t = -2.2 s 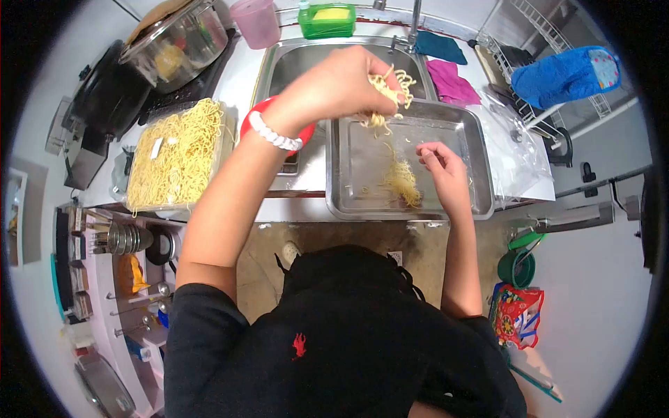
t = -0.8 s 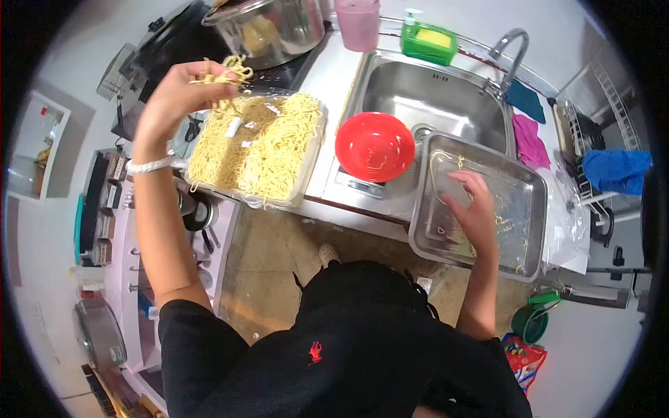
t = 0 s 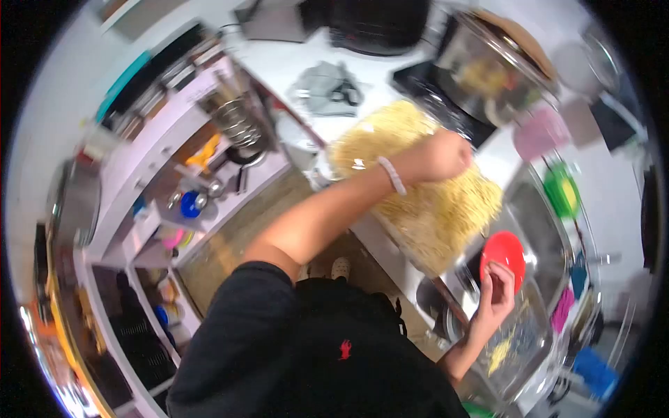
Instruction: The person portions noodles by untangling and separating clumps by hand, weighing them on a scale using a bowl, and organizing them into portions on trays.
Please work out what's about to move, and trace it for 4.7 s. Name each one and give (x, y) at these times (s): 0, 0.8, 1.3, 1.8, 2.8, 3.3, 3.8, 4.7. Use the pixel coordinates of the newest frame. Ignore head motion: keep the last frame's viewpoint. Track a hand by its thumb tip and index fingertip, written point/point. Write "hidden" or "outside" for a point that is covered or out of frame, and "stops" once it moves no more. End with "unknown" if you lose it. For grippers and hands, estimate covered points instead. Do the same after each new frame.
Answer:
cream plastic tray: hidden (61, 337) (61, 337) (61, 337) hidden hidden (63, 252) (265, 117)
left hand: (463, 161)/(461, 161) (314, 306)/(316, 298) (157, 302)/(158, 295) (76, 319)/(76, 316) (62, 299)/(64, 296) unknown
right hand: (485, 275)/(488, 268) (327, 277)/(321, 273) (180, 266)/(177, 265) (116, 267)/(114, 266) (99, 244)/(96, 238) unknown

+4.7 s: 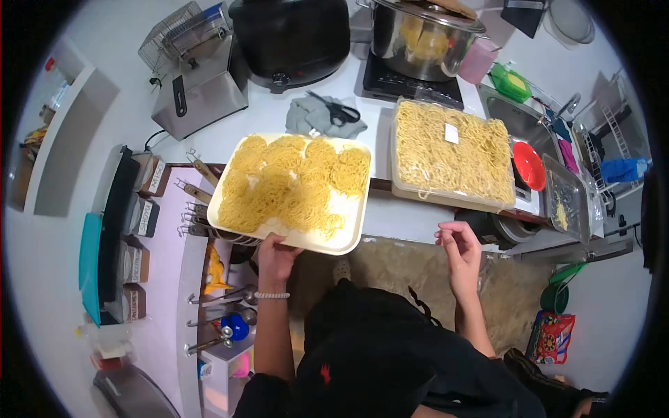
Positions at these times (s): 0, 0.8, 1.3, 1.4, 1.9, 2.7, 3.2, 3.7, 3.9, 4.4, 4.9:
cream plastic tray: (291, 192) (309, 145) stops
yellow noodle nest: (309, 209) (316, 162) (321, 156) (319, 155) (274, 121) (510, 186) (502, 184) stops
yellow noodle nest: (274, 193) (274, 193) (274, 193) (274, 193) (274, 193) (274, 193) (324, 140) (285, 155) (306, 111) (497, 185) hidden
left hand: (279, 234)/(285, 221) (307, 171)/(301, 150) (313, 176)/(307, 156) (316, 174)/(308, 155) (277, 103)/(282, 97) (513, 190)/(519, 182) (365, 130)/(356, 111) (304, 148)/(293, 136) (337, 114)/(336, 102) (488, 184)/(498, 166) (481, 141)/(488, 123)
right hand: (443, 233)/(438, 228) (332, 178)/(337, 166) (347, 178)/(345, 166) (351, 185)/(348, 173) (506, 174)/(505, 171) (543, 215)/(545, 208) (519, 184)/(523, 172) (511, 176)/(514, 164) (510, 179)/(513, 169) (502, 182)/(513, 165) (472, 170)/(480, 158)

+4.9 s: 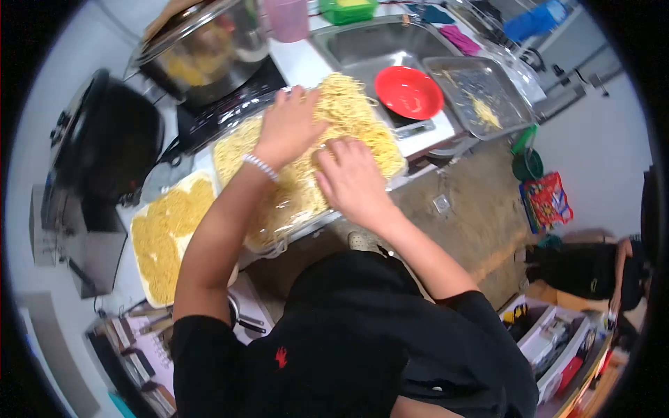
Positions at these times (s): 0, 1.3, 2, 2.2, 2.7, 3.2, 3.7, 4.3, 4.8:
pale noodle clump: hidden (256, 91) (189, 58) (213, 94) (244, 133) (273, 116) (266, 122) (245, 133) (245, 135)
loose noodle strands: hidden (471, 98) (277, 51) (236, 139) hidden hidden hidden hidden hidden
left hand: (319, 123)/(316, 93) (255, 94)/(256, 93) (175, 35)/(194, 37) (210, 82)/(220, 97) (250, 140)/(240, 125) (277, 130)/(279, 114) (270, 132)/(266, 114) (249, 140)/(244, 121) (340, 123)/(342, 109)
right hand: (320, 176)/(321, 154) (468, 85)/(472, 86) (282, 44)/(276, 42) (239, 137)/(236, 136) (277, 107)/(273, 100) (313, 102)/(314, 90) (291, 108)/(290, 100) (371, 94)/(370, 88) (376, 105)/(368, 105)

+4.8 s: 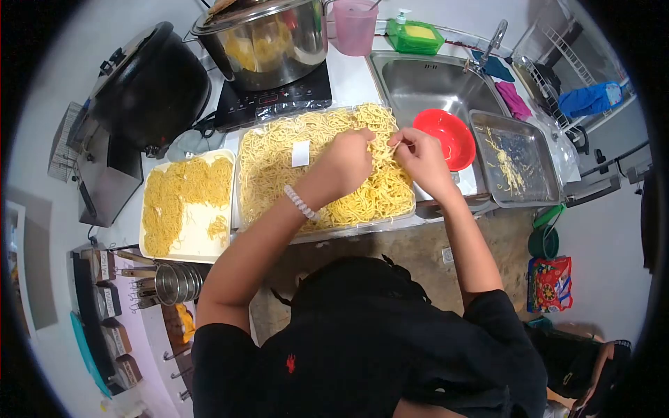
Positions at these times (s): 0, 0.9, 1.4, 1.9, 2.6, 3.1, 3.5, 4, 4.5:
yellow noodle nest: (219, 180) (219, 180) (219, 180) (219, 180) (219, 180) (219, 180) (218, 175) (150, 175) (339, 155)
left hand: (363, 151)/(370, 138) (367, 130)/(379, 113) (365, 130)/(378, 109) (362, 199)/(361, 160) (380, 111)/(358, 98) (213, 197)/(201, 176) (219, 194)/(207, 180) (148, 177)/(152, 158) (333, 164)/(339, 144)
right hand: (404, 144)/(396, 141) (397, 128)/(390, 122) (399, 131)/(387, 124) (425, 194)/(415, 171) (402, 105)/(385, 93) (383, 114)/(371, 99) (390, 107)/(377, 97) (389, 158)/(384, 131) (328, 209)/(347, 150)

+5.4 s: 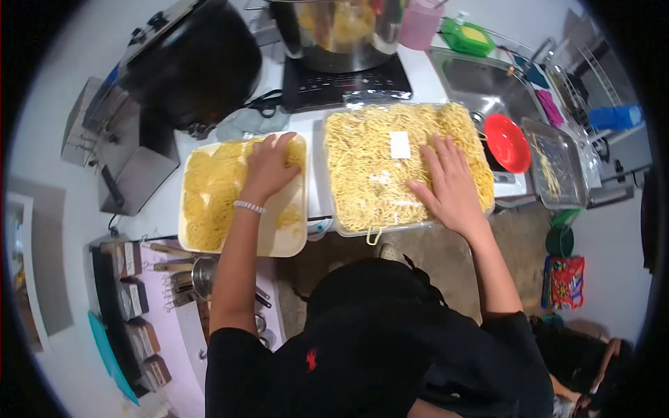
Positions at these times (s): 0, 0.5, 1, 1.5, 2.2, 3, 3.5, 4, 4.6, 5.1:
yellow noodle nest: (290, 155) (308, 87) (437, 123) stops
yellow noodle nest: (257, 171) (257, 171) (257, 171) (257, 171) (249, 178) (341, 137) (423, 197) stops
yellow noodle nest: hidden hidden (230, 157) (230, 157) (230, 157) (230, 157) (230, 157) (254, 158) (428, 162) (422, 161)
left hand: (292, 167)/(290, 142) (310, 100)/(315, 77) (425, 126)/(439, 108) (369, 128)/(367, 120) (254, 186)/(239, 172) (338, 137)/(367, 112) (361, 167)/(359, 140) (258, 158)/(254, 149) (418, 168)/(424, 148) (234, 163)/(213, 158)
right hand: (412, 182)/(428, 146) (467, 154)/(466, 124) (472, 138)/(470, 116) (409, 140)/(418, 109) (488, 172)/(489, 141) (474, 200)/(482, 173) (403, 207)/(403, 182) (404, 205)/(404, 188) (435, 169)/(430, 148) (399, 172)/(398, 151)

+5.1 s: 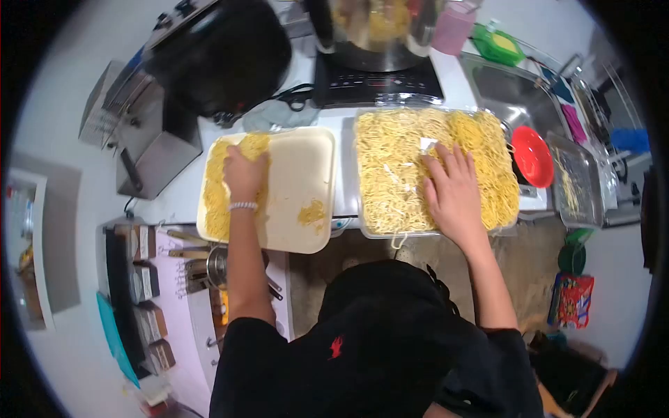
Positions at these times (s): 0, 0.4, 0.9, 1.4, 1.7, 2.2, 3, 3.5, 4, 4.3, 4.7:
pale noodle clump: hidden hidden hidden hidden hidden (287, 52) (316, 168) (316, 168) (316, 168) (316, 168) hidden
yellow noodle nest: (249, 157) (217, 152) (403, 79) (433, 124) stops
yellow noodle nest: hidden hidden (256, 189) (256, 189) (256, 189) (252, 190) (248, 191) (251, 183) (190, 140) (199, 99) (422, 157)
left hand: (260, 155)/(239, 148) (213, 142)/(203, 136) (407, 67)/(408, 62) (413, 135)/(410, 111) (396, 127)/(390, 116) (281, 17)/(298, 20) (256, 198)/(254, 174) (265, 185)/(258, 169) (179, 137)/(189, 121) (170, 103)/(203, 69) (374, 130)/(401, 116)
right hand: (429, 179)/(429, 157) (437, 175)/(442, 155) (533, 165)/(524, 150) (535, 171)/(522, 158) (522, 167)/(510, 156) (550, 199)/(539, 188) (524, 189)/(511, 177) (512, 208)/(503, 194) (524, 226)/(516, 211) (481, 220)/(481, 209) (397, 244)/(398, 230)

